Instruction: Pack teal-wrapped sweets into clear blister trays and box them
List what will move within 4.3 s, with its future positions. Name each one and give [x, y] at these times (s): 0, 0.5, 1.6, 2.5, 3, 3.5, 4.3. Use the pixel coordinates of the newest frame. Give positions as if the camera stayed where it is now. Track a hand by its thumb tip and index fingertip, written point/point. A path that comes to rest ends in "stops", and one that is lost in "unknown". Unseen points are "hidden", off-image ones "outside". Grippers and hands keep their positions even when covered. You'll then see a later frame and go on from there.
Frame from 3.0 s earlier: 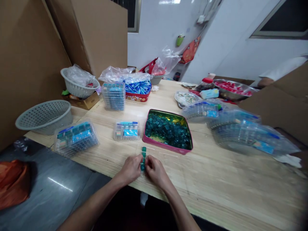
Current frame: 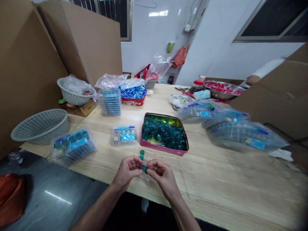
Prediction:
clear blister tray: [143, 168] [143, 168] [143, 168] [143, 168] [140, 169] [139, 167] [132, 175]
teal-wrapped sweet: [144, 169] [144, 170] [142, 172] [140, 173] [138, 179] [136, 177] [149, 183]
left hand: [145, 173]/[143, 165] [144, 173]/[142, 167] [141, 173]/[141, 171] [140, 173]/[140, 169] [133, 175]/[138, 177] [129, 176]/[136, 177] [122, 179]/[120, 157]
right hand: [146, 170]/[148, 168] [144, 171]/[146, 171] [143, 169]/[147, 171] [142, 173]/[144, 172] [143, 178]/[140, 178] [141, 177]/[136, 180] [150, 178]/[147, 173]

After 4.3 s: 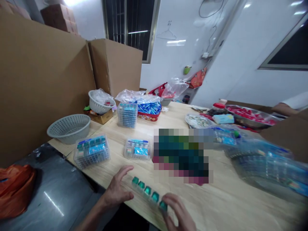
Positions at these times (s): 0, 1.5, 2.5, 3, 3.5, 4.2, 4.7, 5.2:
clear blister tray: [147, 192] [133, 141] [92, 143] stops
clear blister tray: hidden hidden [152, 195] [185, 214] [165, 205] [163, 207] stops
blister pack with blue pen: [138, 148] [133, 146] [101, 146] stops
teal-wrapped sweet: [163, 206] [141, 137] hidden hidden hidden hidden hidden hidden
teal-wrapped sweet: hidden hidden hidden hidden hidden [171, 190] [167, 196] [161, 179]
left hand: [135, 194]/[134, 169] [119, 144]/[120, 136] [145, 184]/[147, 181] [176, 228]/[184, 209] [159, 225]/[163, 206] [167, 189]/[167, 188] [164, 196]/[164, 197] [154, 178]/[157, 181]
right hand: [164, 201]/[162, 194] [142, 135]/[145, 134] [158, 198]/[155, 194] [216, 192]/[211, 188] [203, 172]/[195, 167] [173, 191]/[175, 189] [169, 197]/[167, 191] [162, 180]/[164, 180]

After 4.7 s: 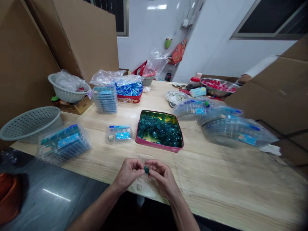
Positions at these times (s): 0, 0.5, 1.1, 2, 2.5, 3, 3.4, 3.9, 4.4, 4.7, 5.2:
clear blister tray: [144, 180] [144, 180] [145, 175] [145, 175] [145, 175] [145, 175] [145, 173] [141, 170] [139, 172] stops
teal-wrapped sweet: [146, 170] [142, 156] [142, 155] [140, 154] [140, 154] [140, 154] [140, 154] [140, 154] hidden hidden hidden
teal-wrapped sweet: hidden hidden hidden [152, 140] [145, 155] [141, 160] [141, 161] [139, 159] [139, 159] hidden hidden
teal-wrapped sweet: hidden hidden hidden hidden hidden hidden hidden hidden [142, 151] [140, 154] [139, 159]
left hand: [144, 171]/[144, 171] [137, 156]/[140, 159] [139, 156]/[142, 156] [140, 150]/[142, 149] [146, 155]/[145, 153] [137, 160]/[141, 159] [137, 161]/[141, 160] [135, 158]/[139, 159] [141, 153]/[142, 149] [140, 157]/[139, 157] [139, 163]/[139, 161]
right hand: [147, 171]/[147, 165] [143, 157]/[145, 157] [144, 156]/[140, 156] [152, 139]/[152, 138] [146, 156]/[146, 153] [146, 159]/[146, 160] [148, 158]/[144, 161] [146, 134]/[142, 134] [143, 152]/[142, 149] [141, 156]/[143, 155] [141, 161]/[140, 159]

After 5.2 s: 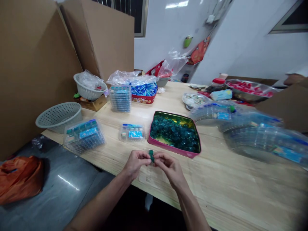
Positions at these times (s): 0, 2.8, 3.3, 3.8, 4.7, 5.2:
teal-wrapped sweet: [152, 158] hidden hidden [156, 164] [149, 171] [149, 171]

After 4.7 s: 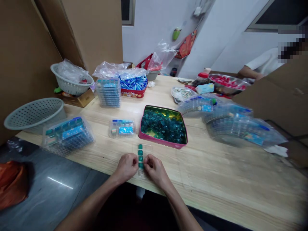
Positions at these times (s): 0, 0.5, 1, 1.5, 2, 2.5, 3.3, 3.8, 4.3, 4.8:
teal-wrapped sweet: hidden hidden hidden [153, 139] [151, 158] [146, 153] [138, 160] [138, 164] [140, 173] [141, 174]
teal-wrapped sweet: hidden hidden hidden [149, 139] [148, 159] [123, 156] hidden hidden [121, 158] [121, 158]
left hand: [135, 162]/[139, 163] [140, 164]/[142, 170] [140, 161]/[144, 163] [141, 151]/[144, 151] [144, 158]/[143, 158] [123, 155]/[121, 157] [135, 163]/[138, 163] [136, 162]/[136, 163] [135, 169]/[138, 170] [137, 170]/[139, 172]
right hand: [147, 165]/[145, 164] [152, 156]/[149, 158] [153, 129]/[152, 128] [156, 141]/[157, 142] [152, 157]/[154, 159] [147, 153]/[150, 156] [139, 161]/[141, 164] [140, 163]/[142, 161] [143, 172]/[147, 172] [148, 176]/[143, 176]

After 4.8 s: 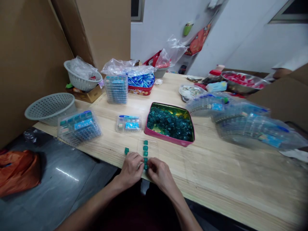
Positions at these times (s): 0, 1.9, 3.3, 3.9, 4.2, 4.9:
clear blister tray: [147, 157] [153, 147] [129, 118] [74, 118] [76, 119] [76, 119]
blister pack with blue pen: [128, 123] [128, 123] [130, 121] [76, 121] stops
teal-wrapped sweet: [145, 142] [143, 137] [121, 116] hidden hidden hidden
teal-wrapped sweet: [145, 148] [148, 141] [125, 116] hidden hidden hidden
teal-wrapped sweet: [145, 160] [160, 152] [134, 113] hidden hidden hidden
teal-wrapped sweet: [146, 167] [167, 159] [138, 112] hidden hidden hidden
left hand: [143, 163]/[145, 165] [134, 149]/[131, 134] [115, 120]/[116, 116] [57, 125]/[55, 119] [61, 127]/[44, 119] [125, 152]/[127, 150]
right hand: [153, 169]/[148, 169] [160, 154]/[161, 152] [136, 112]/[139, 108] [86, 110]/[91, 104] [93, 117]/[98, 113] [187, 170]/[186, 168]

